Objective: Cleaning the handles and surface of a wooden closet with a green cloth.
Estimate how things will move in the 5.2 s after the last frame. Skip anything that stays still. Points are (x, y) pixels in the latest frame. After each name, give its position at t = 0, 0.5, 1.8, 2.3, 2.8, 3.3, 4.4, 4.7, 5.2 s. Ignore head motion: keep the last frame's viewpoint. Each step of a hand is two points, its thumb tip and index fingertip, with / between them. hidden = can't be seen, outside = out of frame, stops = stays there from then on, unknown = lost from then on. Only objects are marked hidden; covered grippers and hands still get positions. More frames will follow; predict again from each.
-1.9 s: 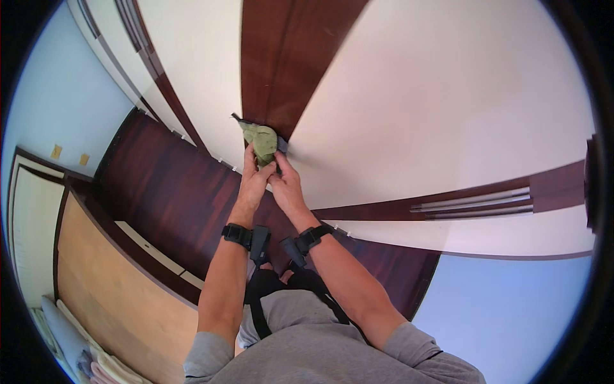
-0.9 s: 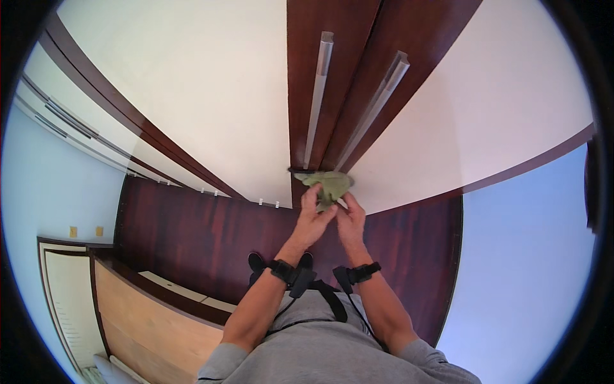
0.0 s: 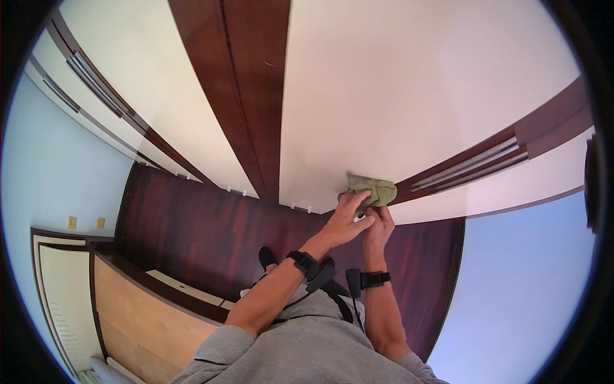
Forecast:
green and gray cleaning cloth: (376, 192) (317, 171) (392, 180) (385, 163) (306, 127) (269, 116) (426, 152) (425, 140) (349, 82)
left hand: (372, 219)/(369, 190) (311, 196)/(305, 169) (393, 205)/(382, 178) (384, 199)/(376, 165) (306, 167)/(289, 131) (277, 153)/(257, 119) (424, 198)/(420, 154) (422, 193)/(420, 142) (358, 155)/(331, 91)
right hand: (371, 209)/(374, 194) (317, 194)/(318, 177) (388, 211)/(401, 191) (377, 197)/(391, 173) (306, 169)/(318, 140) (276, 163)/(289, 126) (414, 190)/(436, 168) (406, 175)/(433, 150) (339, 132)/(368, 102)

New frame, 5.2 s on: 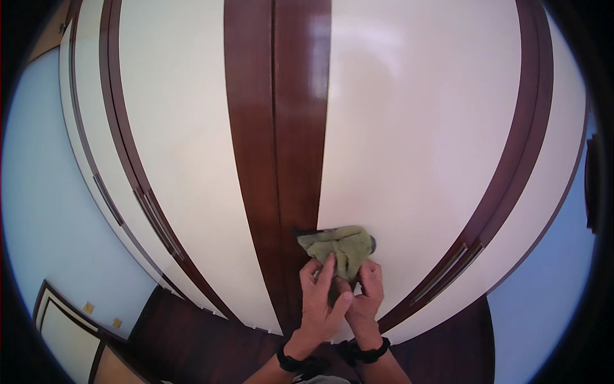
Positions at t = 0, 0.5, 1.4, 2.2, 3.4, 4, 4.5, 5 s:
green and gray cleaning cloth: (342, 249) (272, 237) (463, 212) (491, 217) hidden (589, 191) (544, 173) (497, 232)
left hand: (352, 293)/(331, 258) (285, 273)/(269, 245) (458, 258)/(456, 217) (486, 267)/(485, 230) unknown
right hand: (340, 280)/(356, 258) (286, 272)/(292, 243) (448, 252)/(470, 229) (479, 252)/(503, 225) unknown

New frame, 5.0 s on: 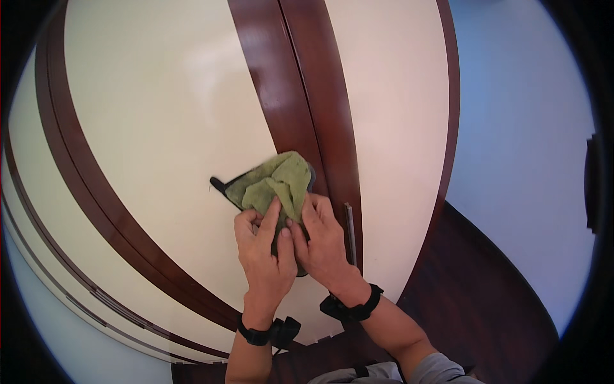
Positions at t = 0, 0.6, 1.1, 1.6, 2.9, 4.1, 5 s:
green and gray cleaning cloth: (277, 187) (268, 172) (291, 238) (307, 263) outside (243, 113) (289, 250)
left hand: (283, 232)/(277, 200) (283, 208)/(272, 184) (296, 255)/(292, 248) (304, 272)/(305, 272) outside (283, 174)/(253, 133) (294, 259)/(291, 257)
right hand: (293, 222)/(300, 186) (295, 195)/(293, 163) (312, 249)/(309, 226) (314, 275)/(312, 254) outside (266, 124)/(275, 93) (296, 257)/(302, 244)

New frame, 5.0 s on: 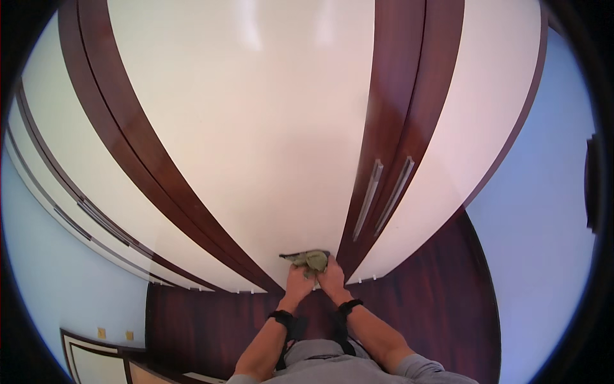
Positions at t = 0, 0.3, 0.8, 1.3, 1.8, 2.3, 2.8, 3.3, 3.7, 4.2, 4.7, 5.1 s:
green and gray cleaning cloth: (313, 260) (315, 263) (322, 232) outside (228, 64) (258, 200) (287, 246) (295, 271) (293, 274) (268, 244) (209, 81) outside
left hand: (313, 271)/(311, 266) (314, 277)/(311, 271) (324, 277)/(315, 258) (310, 128)/outside (292, 188)/(227, 96) (305, 252)/(267, 221) (315, 274)/(294, 256) (315, 281)/(299, 270) (305, 282)/(300, 273) (287, 256)/(280, 243) (238, 185)/(209, 121) (248, 75)/(175, 12)
right hand: (316, 267)/(325, 259) (317, 270)/(328, 263) (335, 251)/(356, 238) outside (257, 63)/(289, 30) (278, 214)/(286, 193) (302, 256)/(302, 243) (312, 280)/(306, 267) (313, 286)/(303, 272) (289, 265)/(277, 242) (261, 168)/(219, 97) unknown

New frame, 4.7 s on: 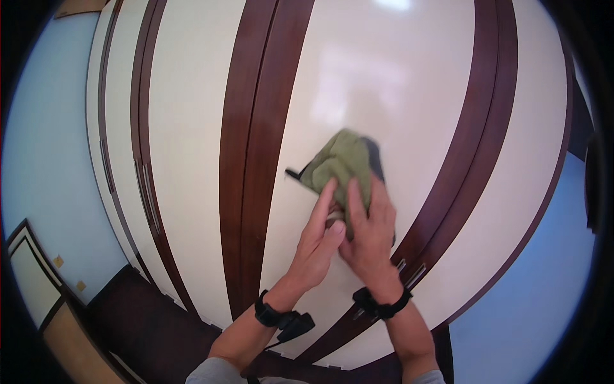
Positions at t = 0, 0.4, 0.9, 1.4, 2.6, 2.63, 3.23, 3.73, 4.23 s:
green and gray cleaning cloth: (343, 167) (360, 91) (293, 138) (265, 203) (252, 313) (252, 314) (271, 317) (283, 290) (367, 181)
left hand: (338, 220)/(330, 184) (383, 184)/(351, 129) (314, 218)/(284, 181) (292, 261)/(262, 234) (254, 315)/(260, 314) (253, 317)/(260, 316) (264, 317)/(280, 313) (277, 293)/(288, 290) (376, 258)/(364, 210)
right hand: (339, 221)/(353, 179) (367, 130)/(373, 78) (313, 167)/(291, 133) (280, 229)/(265, 208) (266, 327)/(256, 317) (266, 328)/(255, 318) (284, 331)/(278, 325) (303, 315)/(289, 304) (365, 231)/(371, 204)

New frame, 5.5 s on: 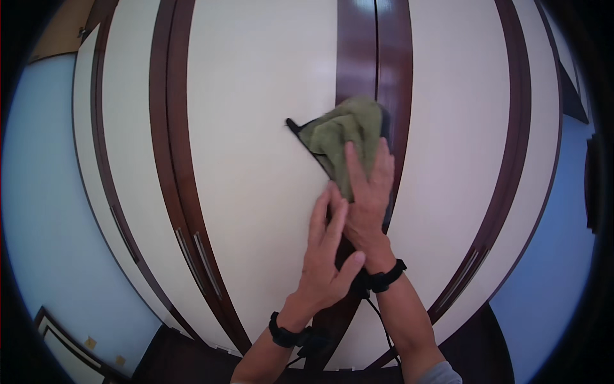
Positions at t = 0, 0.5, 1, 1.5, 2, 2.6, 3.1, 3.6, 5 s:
green and gray cleaning cloth: (347, 142) (276, 147) (301, 120) (308, 86) (260, 41) (174, 60) (142, 96) (211, 121) (86, 20)
left hand: (364, 250)/(341, 198) (323, 238)/(285, 187) (339, 222)/(311, 157) (345, 216)/(308, 139) unknown
right hand: (334, 182)/(348, 145) (285, 186)/(278, 150) (307, 157)/(310, 120) (302, 140)/(313, 90) (253, 104)/(261, 40) (179, 109)/(169, 61) (150, 136)/(139, 99) (215, 162)/(210, 125) (77, 60)/(84, 22)

